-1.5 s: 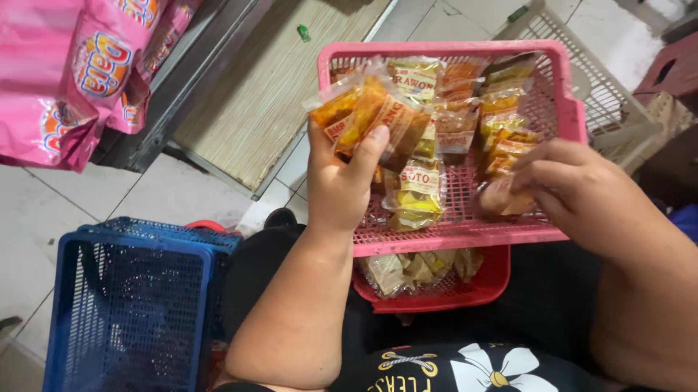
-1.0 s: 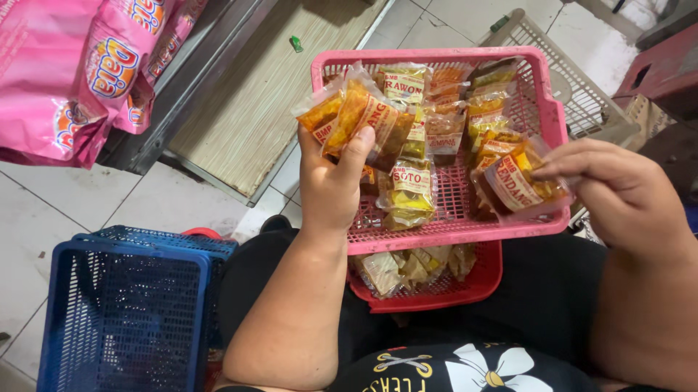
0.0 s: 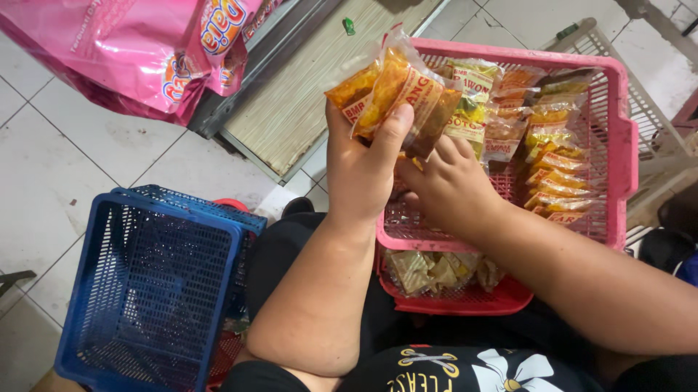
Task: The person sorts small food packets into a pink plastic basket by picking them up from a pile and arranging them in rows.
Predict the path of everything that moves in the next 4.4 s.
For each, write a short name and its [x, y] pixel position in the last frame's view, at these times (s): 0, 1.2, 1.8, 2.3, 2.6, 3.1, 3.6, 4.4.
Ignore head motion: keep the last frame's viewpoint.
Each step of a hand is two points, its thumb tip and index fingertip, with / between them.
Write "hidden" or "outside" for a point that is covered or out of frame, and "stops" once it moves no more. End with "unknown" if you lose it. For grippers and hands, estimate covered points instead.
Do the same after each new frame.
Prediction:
bunch of orange spice packets: [393, 96] [368, 94] [399, 98] [431, 121] hidden hidden hidden hidden
orange rendang spice packet: hidden [433, 181] [407, 187] hidden hidden hidden hidden hidden
orange rendang spice packet: hidden [375, 100] [399, 104] [454, 144] [422, 182] [407, 215] [420, 201] [420, 201]
yellow soto spice packet: hidden hidden hidden [417, 109] [362, 90] [382, 99] [439, 130] hidden
left hand: [401, 112]/[372, 72] [341, 89]/[354, 73] [358, 102]/[384, 78] [436, 120]/[423, 85] [339, 95]/[345, 71] [321, 101]/[373, 72] [406, 112]/[418, 102] [480, 191]/[497, 164]
right hand: [410, 204]/[395, 166] [463, 172]/[461, 165] [409, 209]/[415, 162] [477, 154]/[495, 120] [454, 184]/[455, 171] [426, 216]/[417, 183] [470, 153]/[486, 93] [496, 186]/[531, 116]

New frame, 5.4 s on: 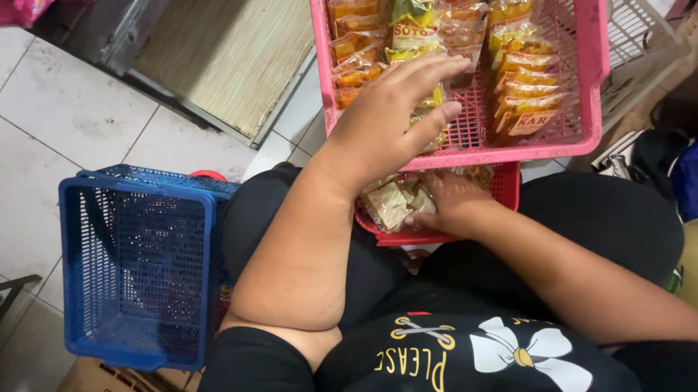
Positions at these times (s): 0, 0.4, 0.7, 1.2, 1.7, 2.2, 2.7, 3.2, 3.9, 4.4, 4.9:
bunch of yellow spice packets: [398, 203] [393, 201] [390, 198] [393, 196] [451, 207] [532, 145] [453, 62] [445, 55] [416, 53] [308, 13] [350, 25]
yellow soto spice packet: hidden hidden hidden hidden hidden hidden hidden [550, 3] [502, 56] [536, 19] [459, 70]
left hand: [455, 111]/[466, 60] [453, 112]/[460, 60] [451, 114]/[457, 59] [446, 113]/[453, 61] [444, 108]/[448, 58] [455, 143]/[494, 99] [463, 116]/[439, 53] [445, 104]/[443, 52] [423, 94]/[420, 51] [338, 52]/[312, 11] [368, 63]/[344, 23]
right hand: [409, 220]/[420, 164] [395, 212]/[410, 170] [391, 218]/[403, 176] [405, 222]/[408, 185] [470, 226]/[457, 199] [557, 163]/[518, 133] [464, 98]/[462, 46] [534, 48]/[536, 16] [488, 92]/[491, 58] [531, 38]/[538, 15] [465, 80]/[469, 59]

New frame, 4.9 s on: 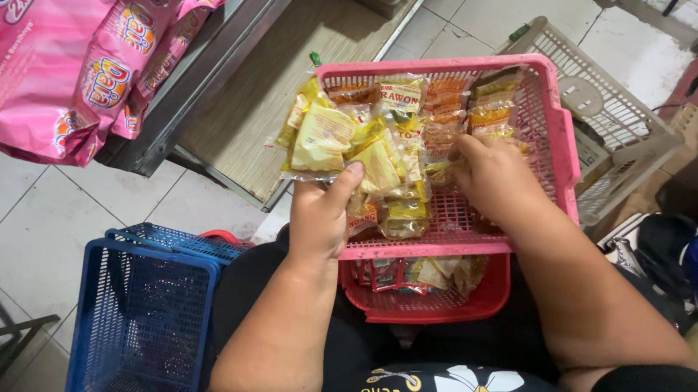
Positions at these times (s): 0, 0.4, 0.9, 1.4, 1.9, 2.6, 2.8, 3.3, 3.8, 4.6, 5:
bunch of yellow spice packets: [340, 142] [363, 154] [375, 156] [353, 148] [364, 154] [352, 150] [349, 149] [355, 149] [380, 159] [352, 145] [357, 147]
yellow soto spice packet: [441, 172] [446, 162] [448, 159] stops
yellow soto spice packet: hidden hidden [413, 198] [473, 126] [489, 129] [478, 165] [460, 175] [445, 170] hidden hidden hidden
yellow soto spice packet: hidden hidden hidden hidden hidden hidden hidden hidden [418, 183] [455, 185] [451, 186]
left hand: [358, 169]/[339, 132] [381, 178]/[362, 140] [390, 183]/[388, 149] [368, 176]/[357, 145] [383, 181]/[380, 155] [374, 175]/[366, 148] [371, 174]/[362, 147] [376, 177]/[371, 152] [393, 185]/[392, 159] [366, 172]/[364, 146] [370, 175]/[368, 147]
right hand: [454, 170]/[456, 152] [458, 155]/[461, 139] [443, 208]/[418, 186] [503, 135]/[487, 116] [494, 161]/[494, 92] [477, 172]/[482, 142] [468, 178]/[471, 159] [455, 173]/[461, 146] [428, 193]/[440, 144] [470, 185]/[473, 166] [460, 190]/[456, 164]

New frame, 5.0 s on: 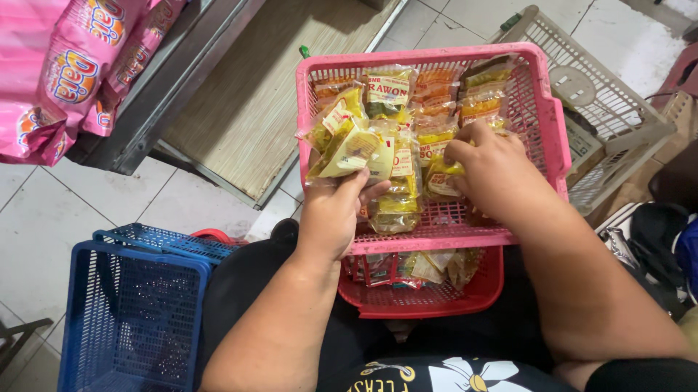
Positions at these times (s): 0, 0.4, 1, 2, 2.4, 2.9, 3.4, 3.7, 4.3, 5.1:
bunch of yellow spice packets: [347, 142] [352, 144] [360, 146] [378, 161] [370, 156] [376, 154] [358, 145] [359, 146] [368, 153] [363, 138]
yellow soto spice packet: [444, 180] [434, 172] [436, 163] hidden hidden hidden hidden hidden hidden hidden
yellow soto spice packet: hidden hidden hidden [434, 178] [424, 163] [445, 189] [445, 196] [436, 195] [439, 184] hidden
yellow soto spice packet: hidden hidden hidden hidden hidden hidden hidden hidden [384, 170] [414, 182]
left hand: [361, 171]/[359, 141] [364, 170]/[364, 145] [371, 175]/[371, 151] [397, 186]/[376, 137] [383, 169]/[356, 129] [380, 166]/[364, 141] [363, 162]/[350, 132] [365, 165]/[349, 132] [354, 161]/[359, 140] [371, 168]/[363, 138]
right hand: [453, 183]/[448, 158] [444, 184]/[438, 161] [444, 171]/[447, 135] [453, 166]/[447, 144] [424, 189]/[423, 130] [435, 200]/[421, 151] [460, 193]/[454, 177] [451, 199]/[448, 173] [432, 175]/[447, 139] [454, 195]/[451, 197]

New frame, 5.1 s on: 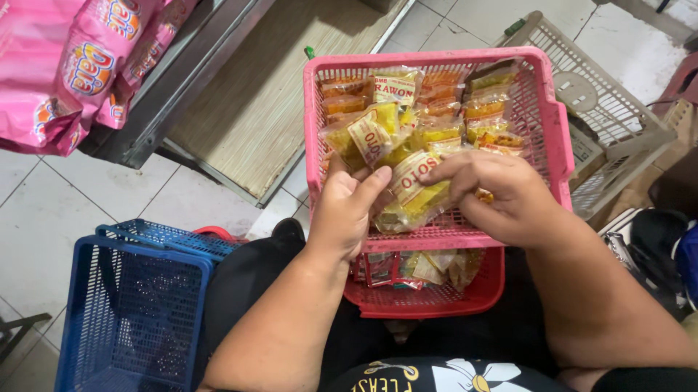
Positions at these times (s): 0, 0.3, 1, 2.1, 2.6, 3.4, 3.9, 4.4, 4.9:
yellow soto spice packet: [419, 183] [419, 167] [439, 199] hidden hidden hidden hidden hidden hidden
yellow soto spice packet: [366, 136] [354, 140] [363, 137] [441, 207] [441, 217] [449, 210] stops
yellow opor spice packet: hidden hidden hidden hidden hidden hidden hidden [418, 237] [431, 184]
left hand: [376, 169]/[368, 140] [385, 180]/[359, 135] [350, 160]/[371, 145] [440, 223]/[430, 186] [437, 230]/[436, 205] [433, 222]/[439, 191] [394, 187]/[389, 162] [377, 173]/[426, 192] [412, 185]/[407, 167]
right hand: [459, 197]/[455, 199] [448, 181]/[448, 142] [447, 210]/[443, 183] [467, 216]/[464, 190] [448, 222]/[450, 192] [477, 286]/[466, 282] [465, 278]/[457, 268] [476, 232]/[468, 223] [474, 171]/[474, 160]

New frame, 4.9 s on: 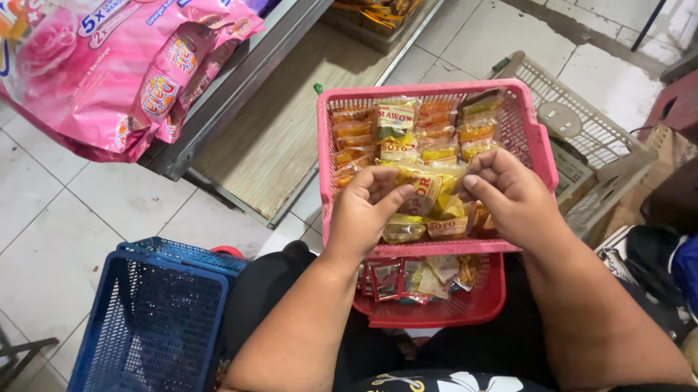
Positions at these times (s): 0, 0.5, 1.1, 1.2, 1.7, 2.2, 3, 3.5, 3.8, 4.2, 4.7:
yellow opor spice packet: [429, 191] [487, 163] [487, 156] [484, 159] [478, 157] [475, 164] [473, 164] [467, 162] [470, 171] stops
bunch of pale yellow spice packets: [435, 274] [435, 274] [435, 274] [435, 274] [435, 274] [435, 274] [435, 274] [435, 274] [435, 274] [418, 273] [421, 278]
left hand: [412, 191]/[407, 176] [439, 223]/[431, 181] [446, 257]/[436, 219] [445, 258]/[436, 221] [446, 257]/[436, 220] [446, 258]/[438, 218] [446, 257]/[439, 217] [445, 255]/[437, 214] [435, 241]/[439, 206] [426, 214]/[429, 190] [418, 208]/[418, 184]
right hand: [467, 179]/[466, 170] [494, 175]/[513, 141] [486, 168]/[501, 153] [480, 174]/[495, 158] [471, 174]/[489, 137] [472, 188]/[473, 171] [465, 183]/[463, 152] [464, 173]/[465, 153] [470, 216]/[467, 196] [418, 247]/[406, 217] [407, 257]/[402, 242]

